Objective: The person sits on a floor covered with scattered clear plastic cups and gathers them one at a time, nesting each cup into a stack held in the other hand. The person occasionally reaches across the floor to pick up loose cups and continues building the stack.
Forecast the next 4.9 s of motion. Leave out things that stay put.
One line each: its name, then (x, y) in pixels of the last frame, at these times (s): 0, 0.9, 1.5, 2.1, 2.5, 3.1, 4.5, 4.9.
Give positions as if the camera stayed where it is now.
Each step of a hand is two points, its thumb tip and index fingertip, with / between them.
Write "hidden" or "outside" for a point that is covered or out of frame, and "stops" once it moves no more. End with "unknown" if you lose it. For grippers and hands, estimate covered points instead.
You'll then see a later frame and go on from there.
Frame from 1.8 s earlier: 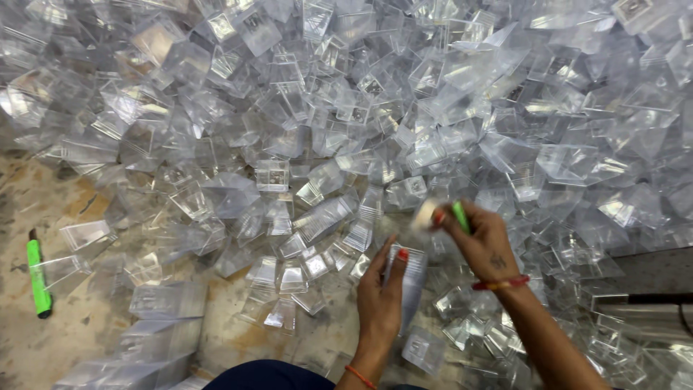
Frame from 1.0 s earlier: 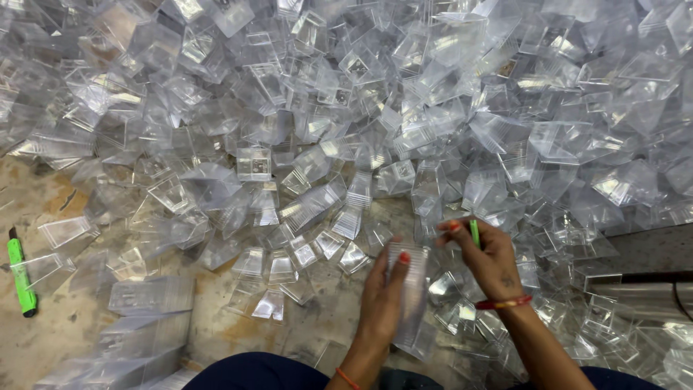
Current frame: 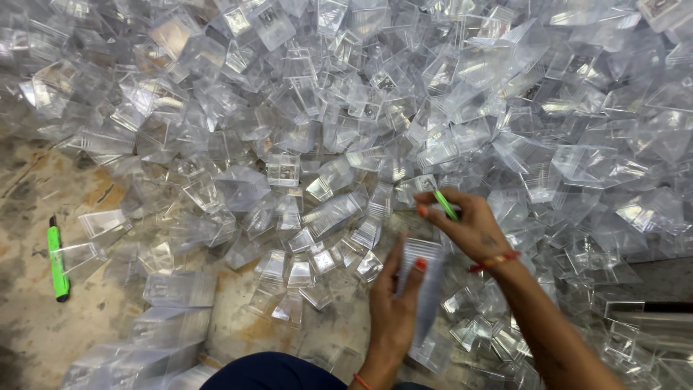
green utility knife: (445, 205) (498, 263) (478, 298) (476, 304) (481, 315) (447, 312) (420, 308) (426, 287)
stack of clear plastic cups: (420, 287) (431, 302) (431, 325) (432, 326) (426, 319) (395, 293) (389, 279) (389, 280)
left hand: (420, 263)/(403, 234) (420, 266)/(418, 242) (407, 284)/(438, 275) (413, 293)/(443, 282) (414, 282)/(438, 269) (370, 263)/(379, 235) (353, 255)/(367, 225) (346, 256)/(361, 226)
right hand: (419, 210)/(415, 195) (492, 246)/(463, 258) (462, 325)/(479, 313) (462, 339)/(456, 296) (458, 317)/(475, 337) (420, 326)/(420, 280) (418, 318)/(418, 292) (432, 301)/(430, 283)

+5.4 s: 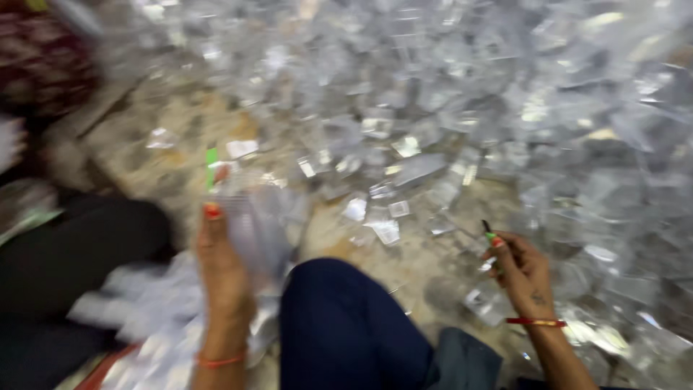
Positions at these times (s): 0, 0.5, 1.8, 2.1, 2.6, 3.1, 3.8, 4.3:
green utility knife: (492, 238) (491, 249) (481, 264) (484, 267) (472, 280) (476, 290) (469, 293) (468, 293)
stack of clear plastic cups: (258, 233) hidden outside outside outside hidden hidden hidden
left hand: (221, 206)/(231, 174) outside outside outside/(230, 381) outside/(264, 377) (320, 266)/(283, 259) (312, 286)/(273, 274) (307, 283)/(268, 277)
right hand: (499, 241)/(491, 236) (493, 254)/(491, 241) (487, 272)/(482, 260) (489, 275)/(485, 261) (473, 283)/(469, 268) (473, 290)/(469, 275) (468, 293)/(464, 278) (463, 294)/(459, 280)

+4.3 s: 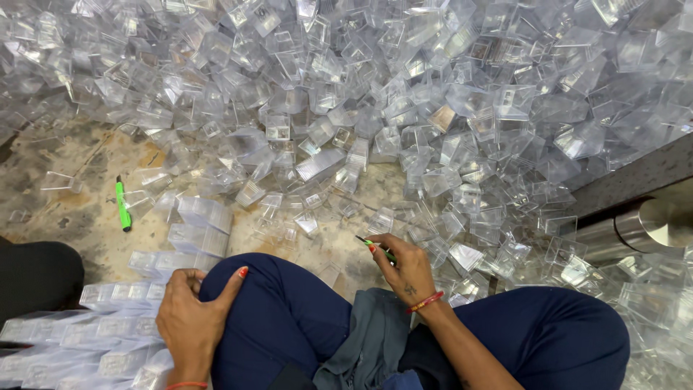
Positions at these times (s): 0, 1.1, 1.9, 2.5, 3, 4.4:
green utility knife: (377, 247) (375, 250) (390, 217) (400, 209) (401, 212) (408, 208)
stack of clear plastic cups: (321, 164) (321, 164) (321, 161) (330, 164) (372, 200) (368, 208)
left hand: (239, 276)/(199, 280) (232, 284)/(205, 293) (307, 187)/(330, 161) (318, 165)/(329, 151) (338, 179)/(356, 181) (350, 183)/(367, 180)
right hand: (372, 248)/(369, 239) (371, 251)/(368, 242) (387, 218)/(385, 210) (389, 209)/(388, 199) (381, 219)/(382, 199) (399, 199)/(396, 216)

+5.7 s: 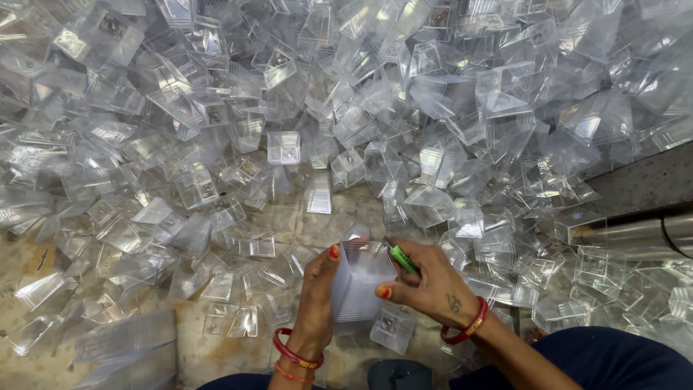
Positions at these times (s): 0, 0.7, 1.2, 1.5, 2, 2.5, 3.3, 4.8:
green utility knife: (403, 259) (402, 271) (407, 269) (401, 261) (400, 262) (403, 267) (387, 274) (410, 252)
stack of clear plastic cups: (361, 282) (357, 281) (362, 273) (362, 282) (365, 289) (366, 291) (349, 275) (368, 269)
left hand: (332, 248)/(362, 243) (332, 248)/(361, 245) (363, 268)/(352, 222) (334, 252)/(367, 236) (340, 253)/(376, 249) (339, 254)/(375, 249) (319, 243)/(345, 226) (348, 259)/(345, 216)
right hand: (379, 288)/(402, 279) (376, 284)/(408, 291) (382, 273)/(412, 290) (379, 286)/(396, 281) (379, 299)/(370, 251) (379, 300)/(388, 286) (356, 307)/(365, 221) (379, 268)/(378, 244)

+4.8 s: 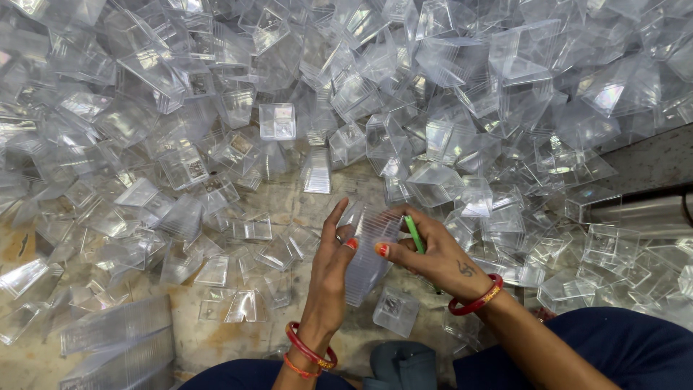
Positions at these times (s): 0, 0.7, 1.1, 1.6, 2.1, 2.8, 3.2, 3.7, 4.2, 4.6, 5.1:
green utility knife: (414, 233) (427, 237) (426, 236) (432, 229) (447, 218) (447, 285) (466, 298) (498, 322) (481, 356) (491, 296) (439, 331)
stack of clear plastic cups: (370, 251) (376, 246) (374, 243) (381, 235) (389, 221) (396, 294) (408, 301) (323, 380) (413, 349) (353, 350) (327, 334)
left hand: (350, 242)/(345, 196) (357, 256)/(342, 189) (365, 248)/(359, 206) (361, 250)/(354, 207) (367, 248)/(359, 219) (396, 327)/(378, 281) (388, 336)/(380, 322) (321, 363)/(326, 340) (383, 320)/(379, 302) (335, 306)/(350, 281) (291, 309)/(317, 281)
right hand: (382, 251)/(380, 226) (392, 246)/(393, 222) (393, 247)/(394, 224) (396, 238)/(404, 222) (419, 212)/(424, 204) (414, 308)/(407, 278) (429, 291)/(428, 278) (522, 274)/(486, 245) (460, 389)/(411, 319) (444, 331)/(448, 274) (418, 365)/(418, 297)

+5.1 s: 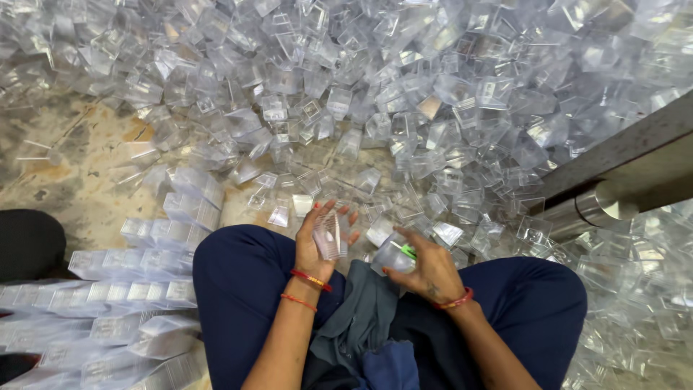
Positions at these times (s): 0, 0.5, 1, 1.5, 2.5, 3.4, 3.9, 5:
green utility knife: (407, 250) (439, 248) (403, 252) (360, 195) (315, 173) (304, 169) (410, 177) (372, 181)
stack of clear plastic cups: (331, 234) (389, 256) (375, 260) (341, 245) (349, 248) (330, 241) (312, 238) (357, 240)
clear plastic cup: hidden hidden hidden hidden hidden hidden (372, 181) (366, 194)
left hand: (316, 205)/(335, 198) (388, 276)/(389, 240) (398, 273)/(381, 216) (298, 221)/(334, 202) (331, 221)/(342, 208) (323, 231)/(308, 213) (286, 225)/(280, 210) (354, 219)/(339, 200)
right hand: (387, 270)/(398, 225) (410, 253)/(414, 217) (388, 255)/(379, 236) (353, 212)/(351, 187) (312, 184)/(307, 166) (299, 180)/(306, 169) (391, 185)/(394, 183) (358, 193)/(351, 193)

